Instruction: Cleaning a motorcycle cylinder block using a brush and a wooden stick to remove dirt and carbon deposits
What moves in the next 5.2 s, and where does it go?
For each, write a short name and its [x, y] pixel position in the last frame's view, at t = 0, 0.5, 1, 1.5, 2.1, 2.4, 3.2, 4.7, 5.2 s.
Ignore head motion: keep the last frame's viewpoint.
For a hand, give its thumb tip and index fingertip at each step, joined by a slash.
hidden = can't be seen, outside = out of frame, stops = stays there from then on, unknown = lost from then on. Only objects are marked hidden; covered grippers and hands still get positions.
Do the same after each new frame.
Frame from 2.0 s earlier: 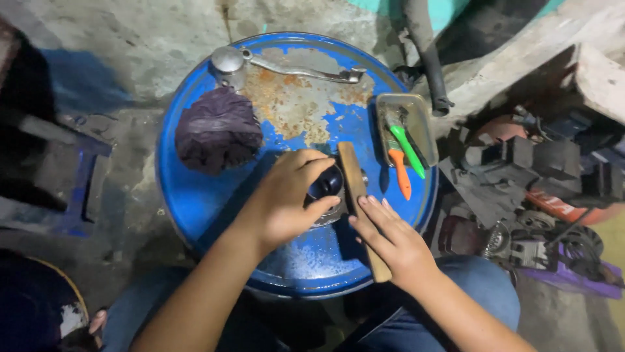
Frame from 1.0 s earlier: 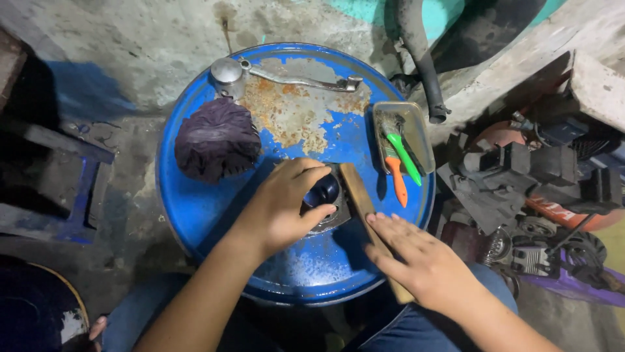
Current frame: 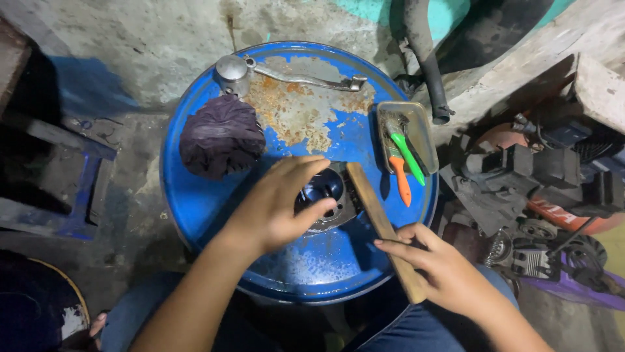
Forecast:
wooden-handled wire brush: [385, 231] [385, 219] [363, 189] [365, 200] [357, 196] [365, 222] [386, 227] [368, 208] [359, 203]
left hand: [332, 204]/[330, 163] [300, 170]/[301, 144] [335, 214]/[326, 166] [331, 208]/[323, 167] [337, 209]/[324, 173] [334, 210]/[322, 174] [335, 208]/[320, 167] [332, 209]/[320, 165] [330, 210]/[321, 165]
right hand: [401, 266]/[375, 244] [395, 241]/[395, 232] [366, 201]/[356, 173] [364, 217]/[356, 186] [349, 209]/[350, 177] [355, 236]/[359, 203] [381, 239]/[367, 199] [359, 222]/[356, 186] [353, 217]/[349, 178]

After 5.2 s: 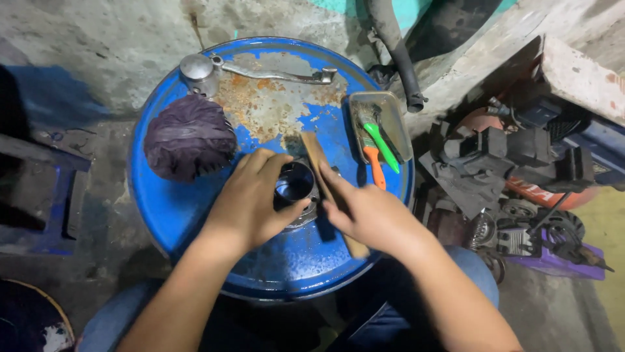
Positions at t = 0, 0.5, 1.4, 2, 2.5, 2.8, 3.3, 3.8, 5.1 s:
wooden-handled wire brush: [332, 195] [327, 195] [328, 199] [332, 207] [338, 210] [335, 199] [336, 197] [337, 191] [351, 210]
left hand: [303, 204]/[291, 159] [302, 202]/[290, 159] [303, 203]/[289, 159] [301, 202]/[287, 159] [308, 201]/[288, 159] [311, 196]/[287, 160] [319, 194]/[289, 152] [302, 198]/[306, 156] [308, 195]/[304, 151]
right hand: [326, 208]/[321, 170] [323, 210]/[316, 171] [326, 213]/[318, 169] [325, 229]/[319, 178] [333, 225]/[327, 177] [328, 218]/[326, 172] [330, 217]/[324, 170] [332, 214]/[326, 171] [344, 228]/[335, 181]

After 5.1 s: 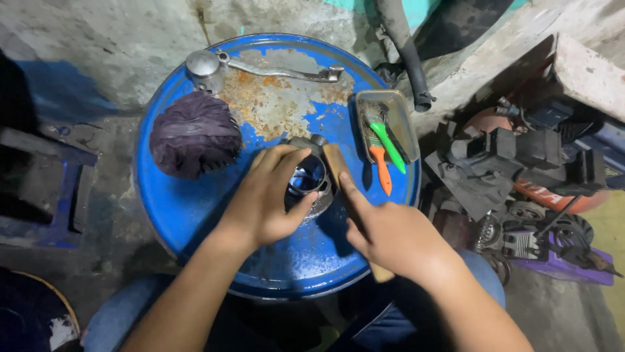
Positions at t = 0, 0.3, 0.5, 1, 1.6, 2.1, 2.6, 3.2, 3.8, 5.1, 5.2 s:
wooden-handled wire brush: [356, 211] [365, 215] [350, 203] [346, 207] [342, 186] [344, 194] [347, 199] [356, 219] [349, 199] [354, 182] [355, 180]
right hand: [349, 229]/[341, 181] [356, 224]/[351, 183] [345, 217]/[339, 172] [342, 223]/[334, 175] [337, 204]/[330, 157] [338, 211]/[330, 167] [341, 214]/[333, 168] [351, 233]/[341, 186] [346, 214]/[336, 171] [354, 203]/[339, 157] [347, 188]/[336, 153]

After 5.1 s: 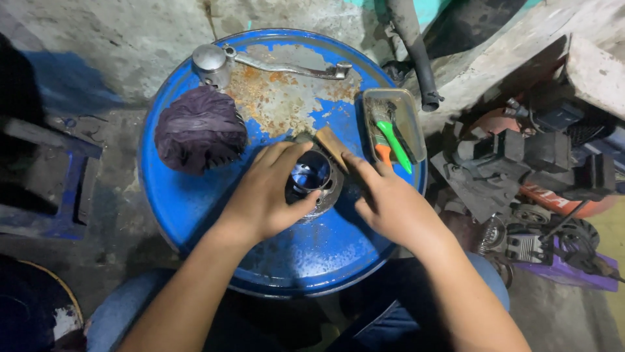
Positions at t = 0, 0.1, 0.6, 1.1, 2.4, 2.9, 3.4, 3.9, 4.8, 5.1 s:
right hand: [358, 201]/[344, 155] [352, 186]/[342, 151] [348, 171]/[337, 149] [340, 178]/[327, 152] [344, 172]/[334, 151] [351, 166]/[339, 143] [346, 170]/[337, 150] [347, 178]/[334, 154] [347, 166]/[337, 144] [343, 180]/[331, 157]

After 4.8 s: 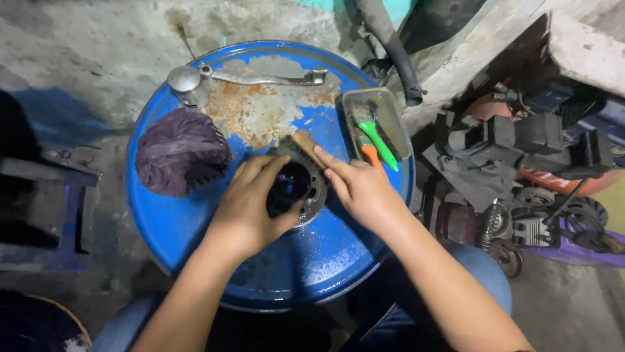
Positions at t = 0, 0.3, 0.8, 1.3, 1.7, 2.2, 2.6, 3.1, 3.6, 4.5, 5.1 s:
wooden-handled wire brush: [338, 179] [337, 191] [345, 175] [339, 178] [341, 180] [340, 192] [339, 196] [342, 199] [339, 215] [336, 215] [336, 208]
right hand: [329, 173]/[317, 152] [325, 188]/[312, 166] [336, 169]/[327, 150] [331, 173]/[318, 152] [332, 173]/[320, 152] [330, 192]/[315, 169] [328, 195]/[312, 170] [337, 195]/[319, 171] [326, 202]/[321, 170] [319, 198]/[323, 173] [319, 195]/[322, 169]

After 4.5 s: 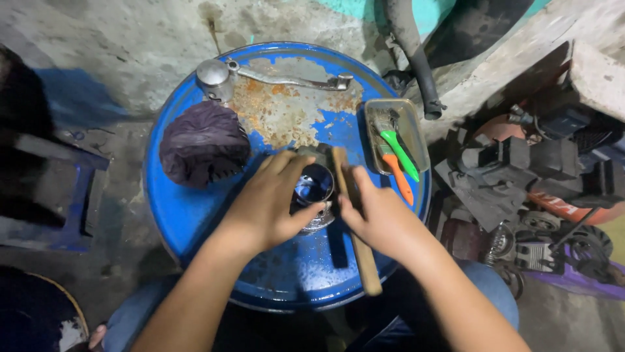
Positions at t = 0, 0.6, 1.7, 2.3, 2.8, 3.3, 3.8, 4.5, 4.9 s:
wooden-handled wire brush: [354, 220] [355, 213] [358, 212] [365, 236] [354, 225] [357, 212] [367, 234] [361, 226] [364, 225]
right hand: [339, 202]/[344, 177] [339, 199]/[343, 173] [344, 202]/[347, 177] [347, 220]/[353, 199] [336, 210]/[346, 188] [340, 199]/[341, 172] [347, 220]/[352, 201] [343, 213]/[341, 186] [346, 212]/[341, 185]

